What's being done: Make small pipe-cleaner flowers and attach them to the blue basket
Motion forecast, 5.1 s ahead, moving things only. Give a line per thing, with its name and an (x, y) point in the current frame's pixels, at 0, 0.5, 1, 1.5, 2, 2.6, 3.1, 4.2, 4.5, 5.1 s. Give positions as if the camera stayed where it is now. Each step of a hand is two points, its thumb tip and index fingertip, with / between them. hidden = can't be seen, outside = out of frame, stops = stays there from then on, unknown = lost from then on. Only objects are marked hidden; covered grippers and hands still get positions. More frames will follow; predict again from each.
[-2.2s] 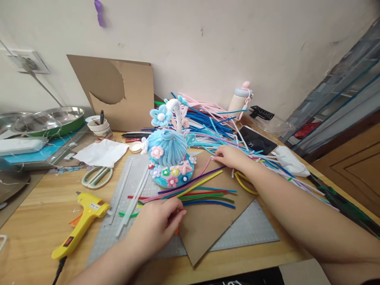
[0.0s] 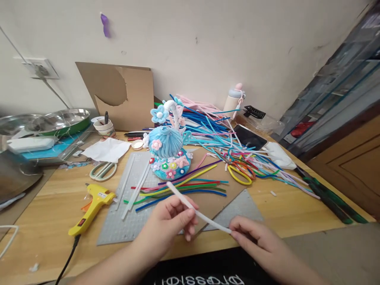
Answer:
white pipe cleaner: (199, 214) (204, 220) (216, 214) (223, 211) (223, 202) (209, 202) (221, 204) (214, 208) (215, 209) (212, 203)
left hand: (198, 211)/(197, 210) (176, 220)/(172, 223) (184, 211)/(186, 212) (192, 210)/(189, 213) (190, 196)/(187, 200) (184, 196)/(185, 200) (183, 192)/(182, 197) stops
right hand: (231, 230)/(238, 245) (232, 224)/(229, 225) (197, 212)/(192, 219) (201, 206)/(198, 211) (201, 195)/(198, 199) (190, 208)/(183, 213) (193, 210)/(188, 214) (194, 206)/(189, 212) (193, 211)/(188, 217) (192, 203)/(190, 209)

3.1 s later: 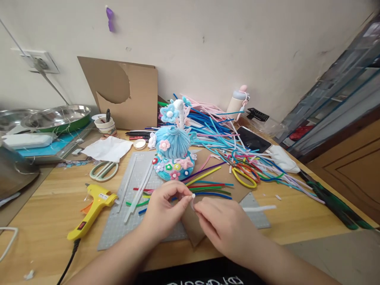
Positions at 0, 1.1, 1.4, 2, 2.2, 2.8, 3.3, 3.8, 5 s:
white pipe cleaner: (232, 208) (225, 213) (225, 213) (221, 207) (222, 211) (219, 204) (217, 207) (209, 201) hidden
right hand: (202, 214)/(196, 218) (203, 210)/(198, 216) (202, 215)/(197, 221) (201, 206)/(198, 213) (201, 214)/(199, 223) (201, 202)/(198, 211) (199, 205)/(197, 214) (200, 200)/(194, 202) unknown

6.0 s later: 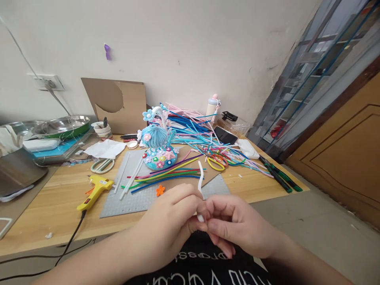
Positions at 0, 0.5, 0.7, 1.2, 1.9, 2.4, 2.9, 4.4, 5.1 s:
white pipe cleaner: (200, 187) (205, 206) (191, 220) (186, 222) (161, 213) (198, 157) (174, 161) (227, 161) (227, 191)
left hand: (204, 217)/(204, 225) (205, 189)/(210, 183) (208, 190)/(216, 185) (196, 199)/(200, 199) (205, 185)/(194, 186) (197, 196)/(202, 193) (196, 211)/(201, 211) (193, 175)/(191, 177) (194, 168)/(192, 171)
right hand: (203, 222)/(206, 228) (221, 201)/(221, 205) (215, 186)/(216, 189) (199, 198)/(202, 201) (201, 186)/(198, 190) (202, 190)/(203, 192) (202, 209)/(198, 210) (194, 177)/(193, 171) (196, 174)/(193, 175)

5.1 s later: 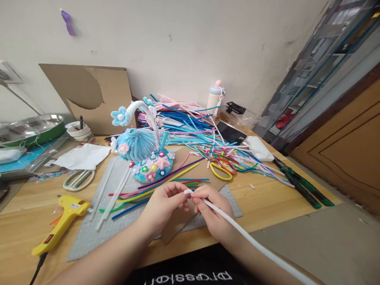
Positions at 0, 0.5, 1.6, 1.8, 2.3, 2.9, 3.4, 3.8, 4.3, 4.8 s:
white pipe cleaner: (245, 234) (214, 238) (214, 228) (235, 234) (261, 216) (262, 219) (277, 219) (252, 183) (243, 199) (230, 175)
red and yellow scissors: (220, 165) (219, 166) (228, 218) (217, 233) (214, 224) (211, 222) (208, 219) (213, 207) (213, 205) (210, 213)
left hand: (194, 192)/(190, 194) (184, 193)/(182, 194) (177, 181)/(175, 182) (173, 169)/(170, 173) (185, 175)/(185, 176) (192, 182)/(190, 181) (196, 181)/(194, 181) (205, 174)/(202, 174) (199, 168)/(196, 169) (186, 169)/(182, 177)
right hand: (197, 199)/(193, 202) (223, 165)/(223, 165) (235, 207)/(228, 237) (227, 231)/(221, 255) (218, 213)/(210, 244) (218, 205)/(205, 242) (220, 201)/(200, 239) (220, 188)/(209, 222) (220, 188)/(208, 220) (198, 209)/(205, 214)

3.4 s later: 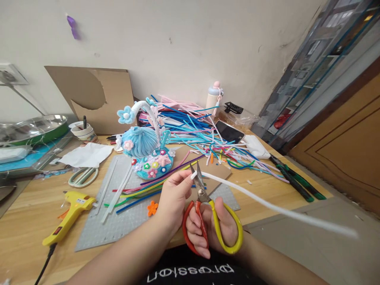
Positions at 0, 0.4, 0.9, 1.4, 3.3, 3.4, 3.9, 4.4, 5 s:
white pipe cleaner: (267, 204) (247, 176) (239, 191) (227, 168) (238, 170) (238, 170) (214, 166) stops
red and yellow scissors: (207, 208) (212, 198) (212, 197) (209, 204) (214, 177) (213, 174) stops
left hand: (195, 175)/(194, 175) (204, 168)/(201, 169) (198, 164)/(196, 165) (186, 164)/(182, 172) (189, 175)/(182, 180) (180, 184)/(174, 188) (115, 234)/(120, 240) (122, 226)/(123, 234) (122, 226)/(123, 235)
right hand: (217, 193)/(200, 225) (218, 182)/(208, 212) (218, 182)/(207, 210) (198, 201)/(204, 206) (207, 174)/(214, 178) (210, 173)/(214, 173) (216, 168)/(215, 169) stops

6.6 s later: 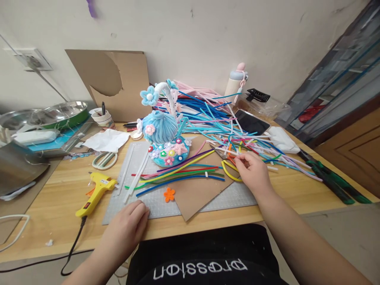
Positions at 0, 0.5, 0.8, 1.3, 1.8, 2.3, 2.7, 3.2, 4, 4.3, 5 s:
small white pipe-cleaner ball: hidden (148, 210) (147, 210) (147, 210) (147, 210) (147, 209) (148, 208) (166, 191) (172, 185) (170, 186) (173, 188)
left hand: (147, 211)/(145, 221) (147, 214)/(147, 221) (147, 213)/(146, 221) (147, 214)/(146, 222) (146, 217)/(147, 223) (146, 219)/(150, 219) (146, 208)/(145, 214) (166, 189)/(166, 198) (173, 187)/(173, 186) (172, 187)/(170, 187) (175, 190)/(175, 186)
right hand: (236, 158)/(235, 162) (236, 159)/(235, 162) (236, 159)/(234, 162) (236, 159)/(235, 162) (236, 159)/(235, 162) (216, 170)/(214, 171) (193, 176)/(190, 176) (167, 191)/(166, 192) (172, 180)/(174, 185) (179, 175)/(178, 165) (171, 186)/(173, 188)

